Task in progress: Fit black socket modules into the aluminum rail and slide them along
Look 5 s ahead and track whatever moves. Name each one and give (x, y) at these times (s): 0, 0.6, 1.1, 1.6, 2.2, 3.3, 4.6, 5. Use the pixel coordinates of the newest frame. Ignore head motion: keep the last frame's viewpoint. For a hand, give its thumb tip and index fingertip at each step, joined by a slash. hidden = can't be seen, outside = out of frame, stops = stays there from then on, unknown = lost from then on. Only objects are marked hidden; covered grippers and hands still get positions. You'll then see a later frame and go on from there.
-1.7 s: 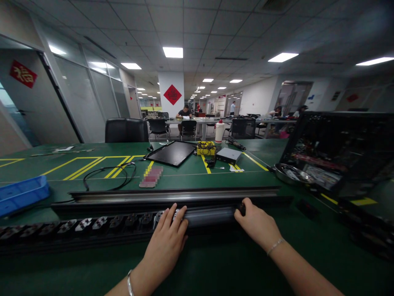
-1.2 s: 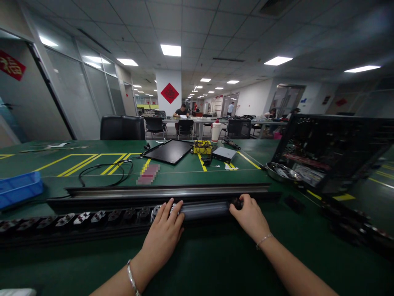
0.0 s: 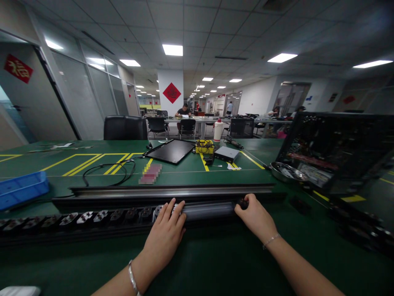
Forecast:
black socket module: (243, 204) (244, 204) (245, 204) (246, 204) (247, 203) (249, 203) stops
right hand: (238, 204)/(243, 203) (239, 204)/(244, 202) (241, 204)/(245, 201) (241, 204)/(245, 200) (243, 204)/(247, 200) (245, 204)/(249, 200) (247, 203)/(254, 202) (246, 202)/(254, 205)

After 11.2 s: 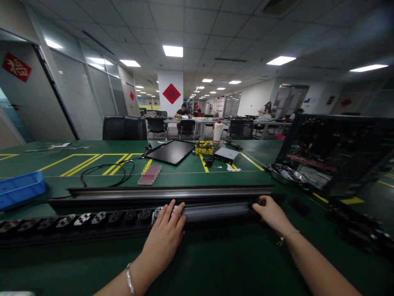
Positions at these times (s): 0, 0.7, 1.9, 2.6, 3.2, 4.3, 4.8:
left hand: (181, 227)/(186, 218) (181, 228)/(186, 218) (182, 227)/(187, 216) (180, 228)/(184, 209) (180, 229)/(185, 211) stops

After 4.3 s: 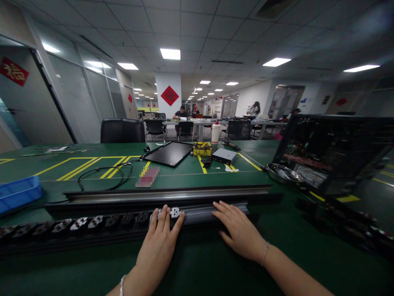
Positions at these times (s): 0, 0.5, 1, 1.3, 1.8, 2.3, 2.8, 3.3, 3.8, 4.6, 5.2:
black socket module: (175, 213) (176, 213) (177, 213) (177, 213) (178, 213) (179, 213) (180, 213) (182, 212) stops
left hand: (171, 231)/(184, 214) (175, 233)/(185, 213) (176, 235)/(186, 214) (176, 234)/(186, 215) (176, 234)/(185, 217) (177, 233)/(186, 218) (175, 233)/(187, 217) (177, 234)/(184, 221) (179, 235)/(185, 222) (178, 237)/(184, 223) (178, 238)/(186, 222)

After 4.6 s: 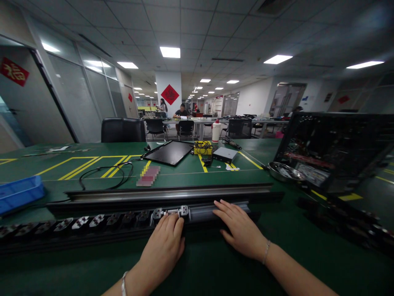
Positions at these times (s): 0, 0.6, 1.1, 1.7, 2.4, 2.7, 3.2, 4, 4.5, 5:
black socket module: (184, 211) (186, 211) (189, 211) (190, 211) (191, 211) (192, 210) (193, 211) (195, 211) stops
left hand: (179, 236)/(185, 221) (179, 236)/(187, 220) (180, 236)/(188, 221) (180, 238)/(189, 221) stops
right hand: (225, 231)/(212, 213) (225, 231)/(212, 213) (225, 231)/(212, 213) (225, 231)/(212, 212) (226, 230)/(212, 212) (225, 230)/(212, 211) (224, 232)/(206, 214) (222, 231)/(200, 215) stops

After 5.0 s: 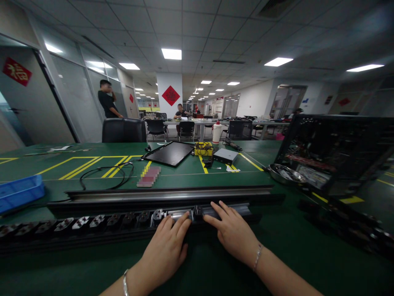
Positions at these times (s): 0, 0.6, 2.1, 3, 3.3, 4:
black socket module: (198, 211) (199, 211) (204, 210) (205, 210) stops

